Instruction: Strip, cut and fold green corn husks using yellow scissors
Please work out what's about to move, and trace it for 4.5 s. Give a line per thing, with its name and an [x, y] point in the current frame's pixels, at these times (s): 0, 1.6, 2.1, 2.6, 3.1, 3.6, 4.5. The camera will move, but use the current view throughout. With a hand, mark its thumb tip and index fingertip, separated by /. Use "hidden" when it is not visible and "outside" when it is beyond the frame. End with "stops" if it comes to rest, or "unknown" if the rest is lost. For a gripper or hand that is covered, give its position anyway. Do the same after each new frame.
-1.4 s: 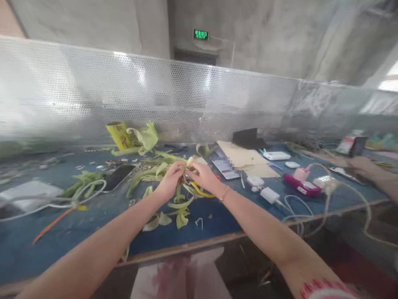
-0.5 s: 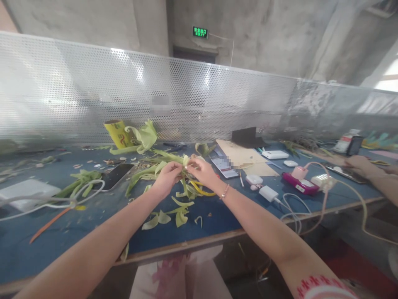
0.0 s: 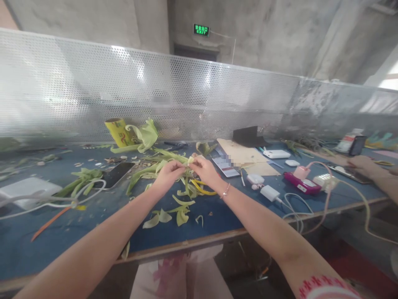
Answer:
yellow and red handled scissors: [197, 184] [196, 179] [198, 162] [191, 167] stops
pale green corn husk: [188, 165] [173, 160] [168, 161] [165, 158] stops
left hand: [186, 168]/[183, 170] [173, 159]/[171, 157] [167, 157]/[163, 158] [166, 155]/[162, 156] [165, 157]/[163, 156] [163, 158]/[163, 156] [165, 159]/[161, 154]
right hand: [188, 165]/[192, 169] [204, 183]/[203, 180] [195, 167]/[201, 161] [190, 174]/[194, 163] [190, 175]/[193, 166] [191, 174]/[192, 167] [190, 175]/[196, 174]

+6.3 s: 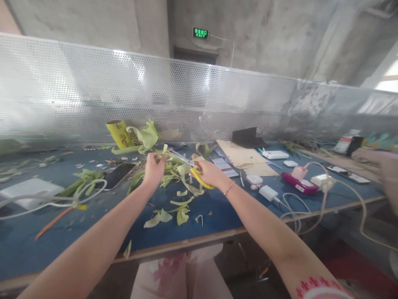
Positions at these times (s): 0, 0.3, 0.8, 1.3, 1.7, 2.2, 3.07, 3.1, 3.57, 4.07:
right hand: [189, 174]/[196, 169] [187, 177]/[194, 172] [187, 177]/[196, 176] [187, 176]/[198, 176] [187, 177]/[197, 176] [187, 177]/[198, 176] [189, 177]/[197, 179] stops

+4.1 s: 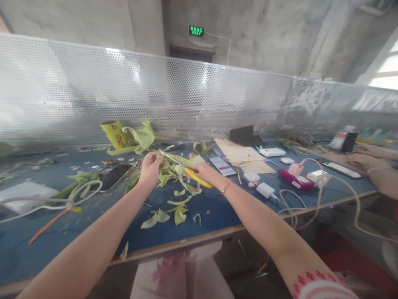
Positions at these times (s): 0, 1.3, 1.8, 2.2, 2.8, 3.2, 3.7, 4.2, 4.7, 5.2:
yellow and red handled scissors: [187, 169] [194, 174] [197, 177] stops
pale green corn husk: [165, 161] hidden [182, 164] [183, 164] [185, 163] [188, 164] [191, 164] [187, 163] [184, 163] [181, 163]
right hand: [184, 175]/[194, 179] [196, 172]/[196, 173] [181, 172]/[180, 165] [183, 166]/[187, 172] [191, 158]/[192, 165] [192, 158]/[193, 165] [193, 158]/[194, 165] [193, 158]/[193, 163] [187, 162]/[189, 168] [186, 163]/[186, 164]

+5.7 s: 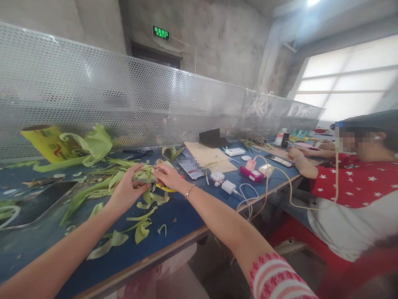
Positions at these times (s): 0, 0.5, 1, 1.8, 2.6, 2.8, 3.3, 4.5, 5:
left hand: [152, 183]/[146, 165] [152, 181]/[147, 165] [141, 174]/[143, 172] [130, 169]/[128, 171] [142, 178]/[143, 175] [141, 179]/[143, 173] [145, 179]/[145, 180] [149, 181]/[144, 178] [141, 177]/[128, 170]
right hand: [151, 172]/[151, 172] [154, 169]/[154, 172] [157, 167]/[157, 172] [156, 172]/[156, 174] [156, 174]/[155, 173] [156, 174]/[156, 174] [153, 177]/[154, 176] [154, 179]/[158, 179] [176, 190]/[175, 187]

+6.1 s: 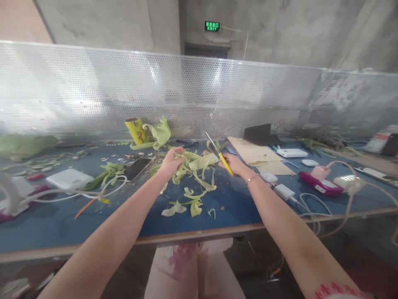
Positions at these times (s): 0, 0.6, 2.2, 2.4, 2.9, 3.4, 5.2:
yellow and red handled scissors: [221, 156] [216, 163] [216, 164] [217, 164] [217, 177] stops
right hand: [219, 166]/[221, 163] [213, 170]/[219, 165] [213, 171]/[224, 171] [214, 169]/[224, 169] [215, 169]/[219, 170] [202, 164]/[199, 163] unknown

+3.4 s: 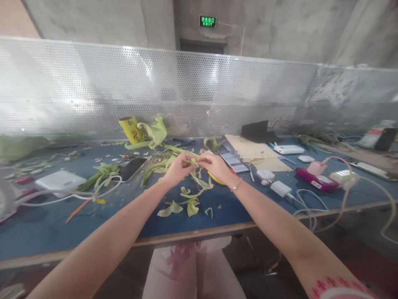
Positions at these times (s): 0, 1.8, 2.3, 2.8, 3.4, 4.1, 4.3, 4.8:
left hand: [197, 166]/[194, 159] [188, 156]/[184, 153] [184, 155]/[177, 156] [188, 156]/[181, 154] [195, 160]/[190, 157] [200, 166]/[199, 163] [199, 166]/[197, 166] [190, 160]/[188, 157]

